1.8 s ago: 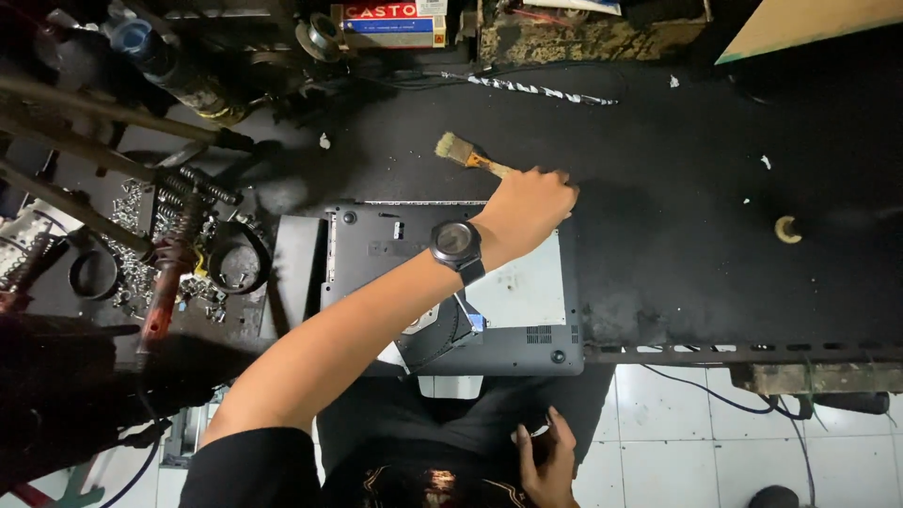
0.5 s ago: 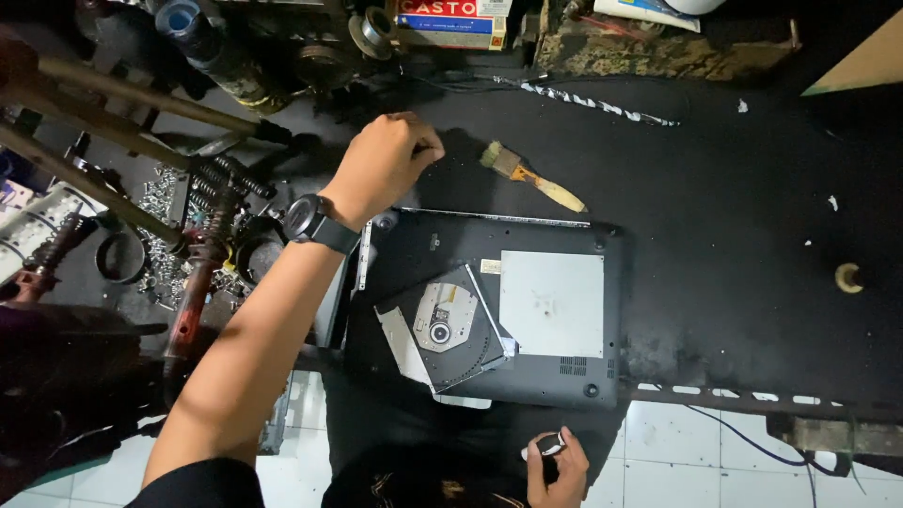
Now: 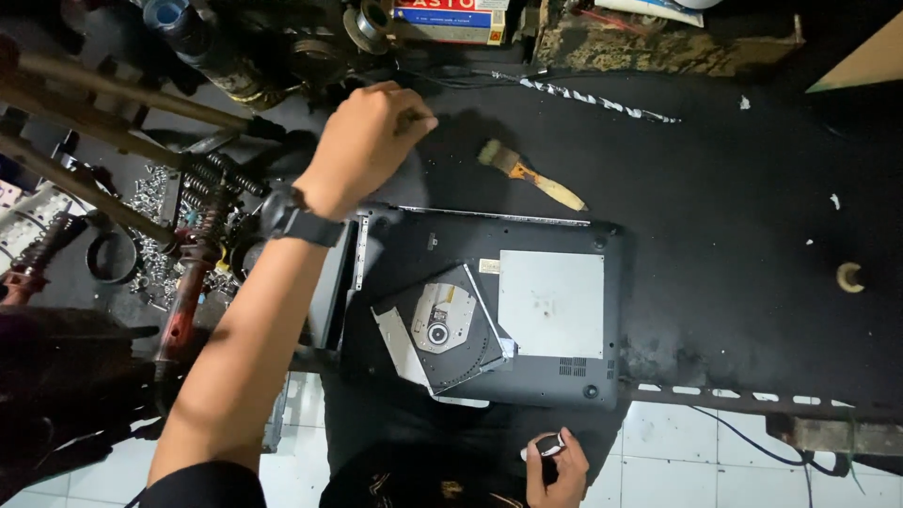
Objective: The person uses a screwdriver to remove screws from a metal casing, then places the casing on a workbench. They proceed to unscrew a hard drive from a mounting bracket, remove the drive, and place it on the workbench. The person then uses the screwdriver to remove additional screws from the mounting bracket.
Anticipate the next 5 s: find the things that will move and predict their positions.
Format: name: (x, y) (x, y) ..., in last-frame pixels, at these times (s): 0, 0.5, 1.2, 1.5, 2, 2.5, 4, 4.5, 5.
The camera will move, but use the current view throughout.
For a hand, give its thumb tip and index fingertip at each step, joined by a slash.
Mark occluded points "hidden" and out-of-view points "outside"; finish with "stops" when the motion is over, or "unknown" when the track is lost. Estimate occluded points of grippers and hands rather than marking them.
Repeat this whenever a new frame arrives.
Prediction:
black and white screwdriver: (545, 446) (548, 444) (555, 440) (547, 435) (545, 434) (542, 434) (553, 444) (551, 507) outside
left hand: (429, 124)/(429, 124) (400, 461)/(419, 462) (447, 415)/(454, 408) (407, 240)/(404, 209) (409, 228)/(409, 217) (408, 226)/(403, 219) (634, 278)/(618, 285) (453, 467)/(442, 445) (432, 489)/(422, 464)
right hand: (531, 450)/(567, 433) (538, 447)/(575, 437) (541, 445)/(577, 424) (539, 440)/(575, 418) (535, 441)/(568, 420) (533, 440)/(565, 420) (535, 452)/(547, 445) (539, 495)/outside (482, 497)/outside

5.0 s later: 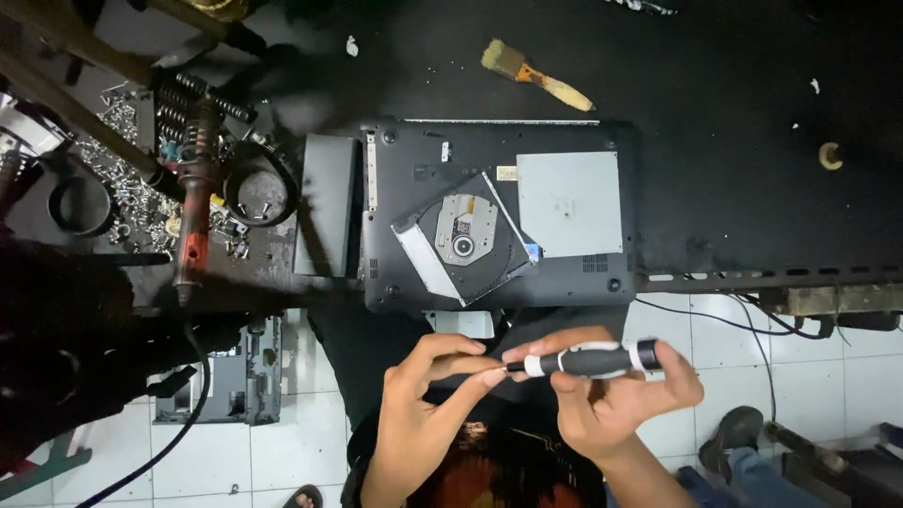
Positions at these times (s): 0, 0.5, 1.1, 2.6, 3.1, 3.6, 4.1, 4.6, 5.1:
black and white screwdriver: (586, 361) (579, 258) (529, 203) (520, 202) (526, 201) (522, 201) (542, 203) (506, 191) (494, 200)
left hand: (498, 374)/(482, 355) (456, 280)/(448, 254) (463, 236)/(455, 195) (455, 227)/(457, 215) (448, 222)/(453, 212) (447, 223)/(452, 212) (445, 221)/(450, 212) stops
right hand: (563, 359)/(633, 357) (536, 274)/(625, 243) (500, 214)/(558, 183) (495, 217)/(549, 185) (498, 214)/(555, 183) (495, 214)/(549, 182) (512, 210)/(574, 182) (485, 205)/(527, 163) (477, 211)/(510, 182)

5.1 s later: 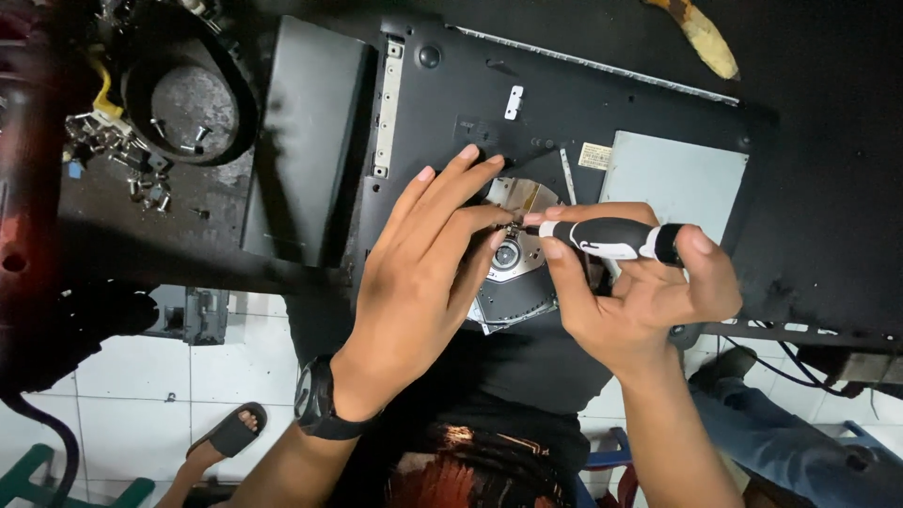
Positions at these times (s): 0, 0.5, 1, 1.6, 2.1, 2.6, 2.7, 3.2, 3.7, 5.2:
black and white screwdriver: (604, 237) (599, 240) (605, 242) (595, 245) (605, 249) (593, 249) (594, 249) (587, 255) (579, 259) (594, 388)
opened optical disc drive: (509, 247) (509, 247) (509, 247) (509, 247) (509, 247) (509, 247) (509, 247) (509, 247) (509, 247) (534, 255)
left hand: (495, 233)/(505, 220) (493, 234)/(504, 220) (493, 233)/(504, 220) (493, 233)/(505, 220) (492, 235)/(504, 221) (494, 234)/(505, 220) (493, 234)/(505, 221) (493, 234)/(502, 220) (492, 235)/(502, 219) (527, 267)/(534, 245)
right hand: (554, 229)/(670, 239) (553, 231)/(667, 239) (558, 229)/(676, 247) (551, 236)/(653, 257) (555, 235)/(679, 262) (553, 232)/(653, 262) (553, 231)/(652, 263) (544, 237)/(648, 270) (537, 245)/(636, 277) (561, 387)/(627, 390)

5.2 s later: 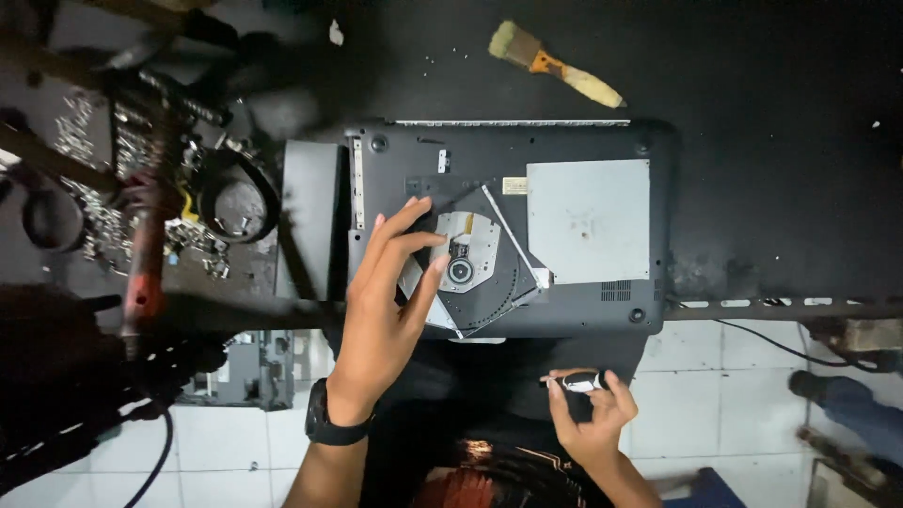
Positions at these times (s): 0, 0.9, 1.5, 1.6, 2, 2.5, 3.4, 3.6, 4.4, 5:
black and white screwdriver: (578, 381) (579, 365) (574, 365) stops
opened optical disc drive: (466, 261) (457, 272) (464, 282) (466, 283) (473, 273) stops
left hand: (441, 264)/(445, 249) (463, 346)/(413, 274) (461, 358)/(428, 307) (450, 358)/(425, 296) (475, 346)/(450, 283) (435, 308)/(436, 285) (444, 280)/(445, 277) (444, 275)/(439, 274) (441, 272)/(438, 282) (436, 275)/(436, 276)
right hand: (554, 386)/(603, 376) (555, 372)/(600, 355) (552, 373)/(595, 354) stops

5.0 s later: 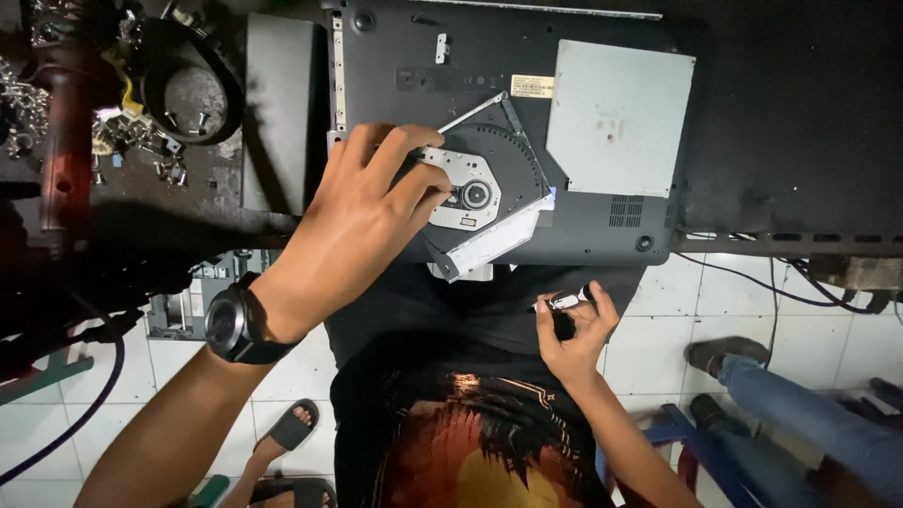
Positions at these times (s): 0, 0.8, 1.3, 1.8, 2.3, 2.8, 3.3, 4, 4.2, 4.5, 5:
black and white screwdriver: (566, 301) (517, 352) (388, 346) (361, 314) stops
left hand: (432, 185)/(432, 185) (479, 365)/(482, 300) (401, 352)/(402, 331) (372, 313)/(360, 309) stops
right hand: (542, 307)/(588, 288) (500, 377)/(529, 322) (471, 248)/(458, 226) (457, 204)/(453, 195) (458, 200)/(457, 197) (463, 202)/(450, 190) (475, 209)/(451, 195) (485, 202)/(448, 188) (490, 201)/(449, 192) (506, 206)/(467, 208) (548, 327)/(542, 309)

